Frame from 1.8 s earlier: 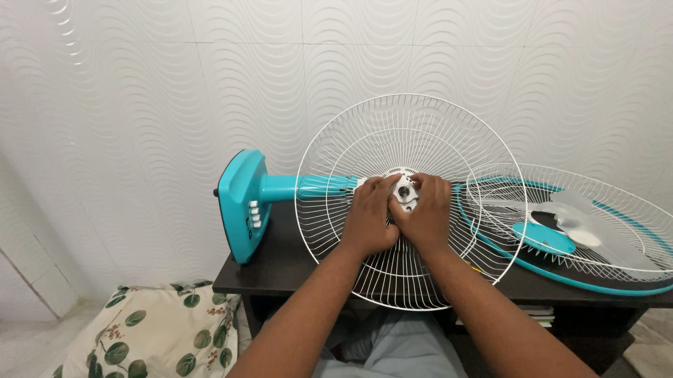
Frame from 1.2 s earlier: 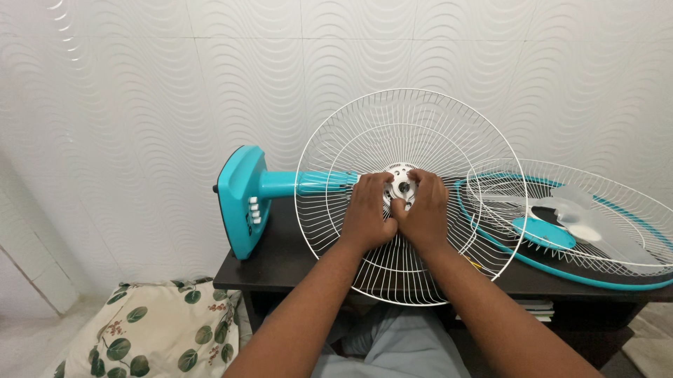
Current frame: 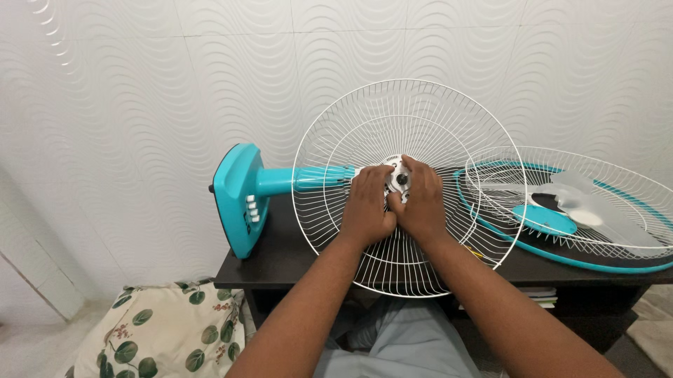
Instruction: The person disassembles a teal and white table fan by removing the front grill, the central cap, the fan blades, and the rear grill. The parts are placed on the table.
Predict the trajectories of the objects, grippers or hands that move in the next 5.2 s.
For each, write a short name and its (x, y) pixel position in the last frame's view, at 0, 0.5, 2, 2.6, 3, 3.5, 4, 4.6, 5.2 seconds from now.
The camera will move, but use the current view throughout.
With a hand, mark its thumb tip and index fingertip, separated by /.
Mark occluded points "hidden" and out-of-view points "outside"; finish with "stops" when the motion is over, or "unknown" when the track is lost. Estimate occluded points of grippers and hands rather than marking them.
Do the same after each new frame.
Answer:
left hand: (387, 208)/(390, 170) (388, 206)/(389, 168) (387, 206)/(387, 170) (382, 212)/(375, 170) (384, 218)/(387, 171) (386, 218)/(389, 173) (387, 216)/(383, 182) (384, 216)/(384, 183) (332, 187)/(330, 164)
right hand: (394, 193)/(406, 158) (395, 187)/(416, 162) (384, 183)/(410, 165) (379, 184)/(408, 174) (383, 190)/(401, 166) (385, 195)/(409, 167) (402, 196)/(408, 169) (383, 191)/(405, 172) (381, 181)/(400, 166)

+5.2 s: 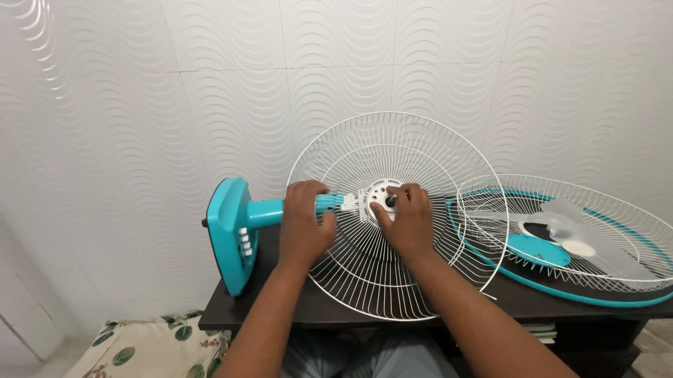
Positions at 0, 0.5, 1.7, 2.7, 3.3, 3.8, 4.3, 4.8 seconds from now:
left hand: (325, 213)/(324, 191) (314, 243)/(311, 231) (311, 238)/(309, 227) (310, 237)/(305, 222) (311, 239)/(305, 224) (313, 239)/(305, 223) (307, 231)/(302, 223) (306, 236)/(303, 224)
right hand: (373, 207)/(390, 192) (376, 203)/(395, 179) (396, 210)/(400, 187) (374, 202)/(393, 189) (404, 205)/(407, 193) (377, 203)/(395, 189) (393, 213)/(377, 190) (379, 227)/(385, 204)

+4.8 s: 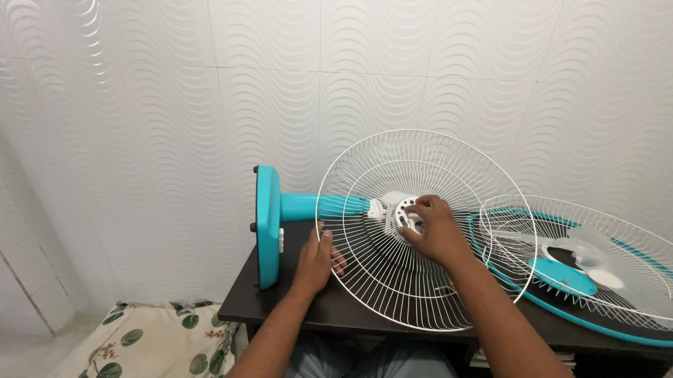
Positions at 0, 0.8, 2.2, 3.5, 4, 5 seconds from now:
white plastic locking nut: (416, 217) (435, 217) (534, 226) hidden (360, 377) (533, 279)
teal and white fan body: (303, 207) (305, 192) stops
left hand: (328, 232)/(325, 221) (325, 235)/(321, 222) (324, 231)/(321, 220) (321, 225)/(317, 213) (323, 226)/(320, 214) (313, 224)/(318, 218)
right hand: (401, 231)/(408, 210) (423, 221)/(437, 204) (535, 227)/(541, 225) outside outside (498, 289)/(518, 281)

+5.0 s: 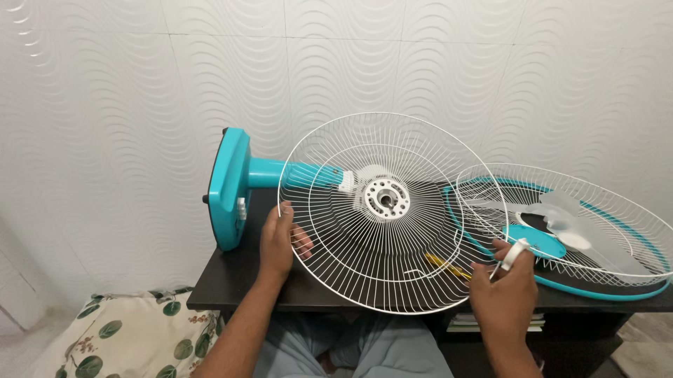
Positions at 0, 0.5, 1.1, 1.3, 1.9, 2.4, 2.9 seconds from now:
white wire rear fan grill: (387, 200) (396, 195) (467, 187) (519, 187) (563, 200) (555, 209) (549, 207)
white plastic locking nut: (514, 254) (560, 254) outside outside (621, 206) (574, 229) (574, 229)
left hand: (286, 208)/(293, 201) (284, 214)/(296, 203) (353, 198)/(363, 194) (420, 183)/(412, 183) (500, 203)/(477, 199) (492, 210)/(477, 225) (331, 225)/(334, 221)
right hand: (479, 265)/(499, 256) (518, 254)/(531, 251) (632, 249)/(634, 250) outside (593, 220)/(619, 215) (583, 221)/(601, 212) (497, 360)/(508, 357)

